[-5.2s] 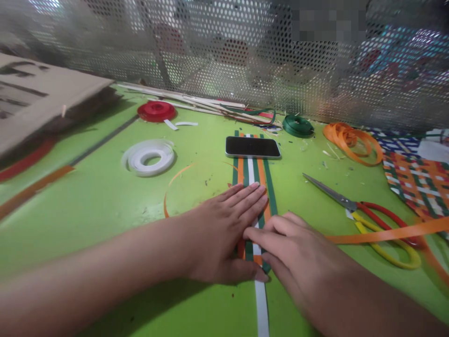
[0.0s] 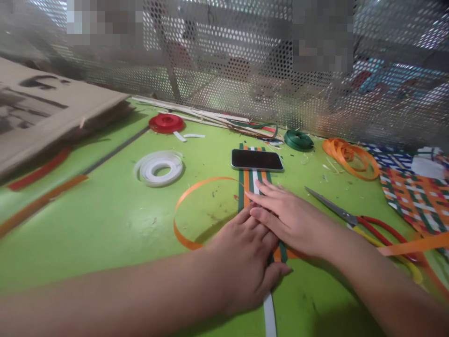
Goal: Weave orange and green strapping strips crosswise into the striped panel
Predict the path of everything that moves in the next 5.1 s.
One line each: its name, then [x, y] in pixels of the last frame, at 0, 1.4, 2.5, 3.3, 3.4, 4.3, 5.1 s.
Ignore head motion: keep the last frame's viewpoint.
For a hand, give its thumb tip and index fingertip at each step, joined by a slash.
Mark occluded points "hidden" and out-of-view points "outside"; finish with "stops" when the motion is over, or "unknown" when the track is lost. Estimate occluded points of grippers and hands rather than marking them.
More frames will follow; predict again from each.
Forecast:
long orange strapping strip: [293, 254] [293, 254] [293, 254] [298, 253] [297, 249] [297, 246] [291, 233]
left hand: [295, 268]/[282, 232] [291, 270]/[280, 238] [294, 270]/[289, 221] [286, 262]/[290, 222] [287, 263]/[291, 222] [283, 260]/[289, 224] [289, 265]/[289, 223]
right hand: [251, 212]/[247, 192] [236, 209]/[239, 178] [358, 271]/[348, 248] [372, 284]/[326, 263] [365, 283]/[325, 258] [301, 255]/[293, 257] [285, 244]/[295, 253]

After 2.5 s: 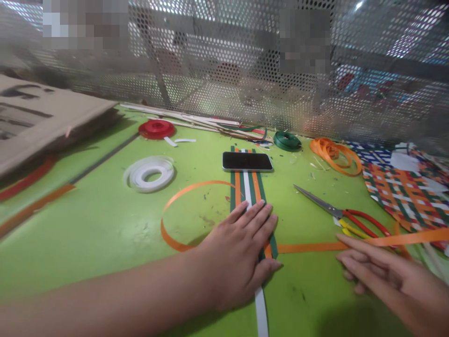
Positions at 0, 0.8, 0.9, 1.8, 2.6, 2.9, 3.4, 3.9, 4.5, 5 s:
long orange strapping strip: [288, 249] [289, 249] [288, 245] [287, 242] [282, 230] [278, 230] [276, 230] [275, 233] [276, 236] [277, 241]
left hand: [283, 264]/[279, 219] [276, 257]/[280, 219] [277, 258]/[281, 219] [274, 256]/[279, 221] [279, 260]/[279, 220] stops
right hand: [345, 261]/[337, 241] [355, 271]/[315, 256] [348, 270]/[314, 251] [290, 249]/[283, 252] [276, 240]/[286, 248] [278, 238]/[287, 243] [279, 239]/[283, 246] [279, 238]/[283, 248] [306, 264]/[276, 254] [319, 278]/[280, 264]

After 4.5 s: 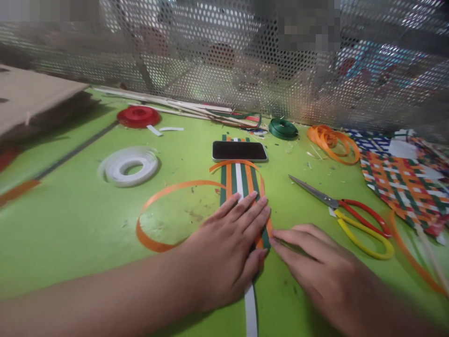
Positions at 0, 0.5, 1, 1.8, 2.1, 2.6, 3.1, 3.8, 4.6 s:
right hand: [299, 257]/[268, 247] [311, 271]/[273, 257] [310, 270]/[273, 256] [294, 255]/[271, 246] [276, 232]/[276, 242] [279, 234]/[276, 243] [276, 242]/[279, 239] [275, 243]/[283, 233] [274, 249]/[284, 230]

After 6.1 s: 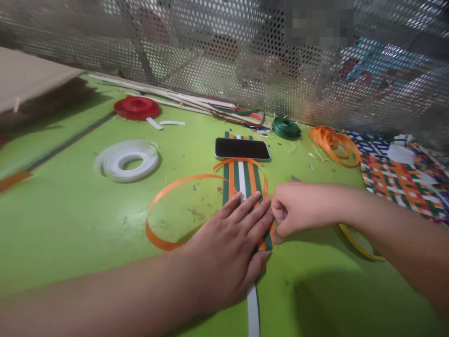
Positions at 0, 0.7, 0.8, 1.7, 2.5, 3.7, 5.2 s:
scissors with red and yellow handles: [351, 239] [332, 210] [333, 208] [344, 217] [371, 214] [338, 202] [340, 220]
right hand: [277, 242]/[288, 229] [325, 216]/[334, 211] [327, 213]/[332, 207] [314, 212]/[323, 236] [330, 211]/[345, 241] [313, 199]/[320, 221] [284, 146]/[281, 142]

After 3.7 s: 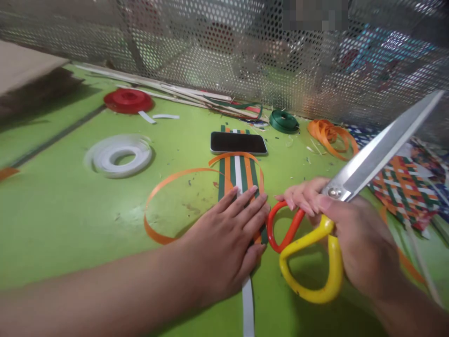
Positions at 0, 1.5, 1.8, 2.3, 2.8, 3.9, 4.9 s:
right hand: [309, 192]/[316, 214] [281, 139]/[278, 135] [281, 160]/[272, 163] [265, 171]/[261, 178] [259, 162]/[261, 167] [251, 180]/[255, 163] [252, 176]/[254, 156]

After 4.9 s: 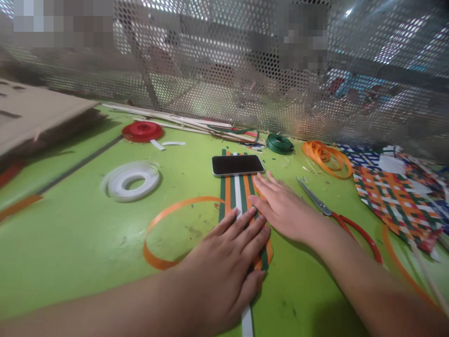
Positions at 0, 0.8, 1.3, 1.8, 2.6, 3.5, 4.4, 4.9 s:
left hand: [269, 274]/[273, 230] [268, 274]/[274, 231] [270, 276]/[274, 232] [269, 275]/[274, 231] [266, 278]/[272, 229] [257, 265]/[270, 232] [206, 270]/[223, 261] [207, 269]/[230, 263]
right hand: [252, 197]/[254, 177] [260, 196]/[255, 182] [260, 178]/[249, 166] [257, 179]/[249, 168] [264, 250]/[257, 204] [267, 256]/[254, 207] [254, 275]/[244, 255] [259, 272]/[248, 265]

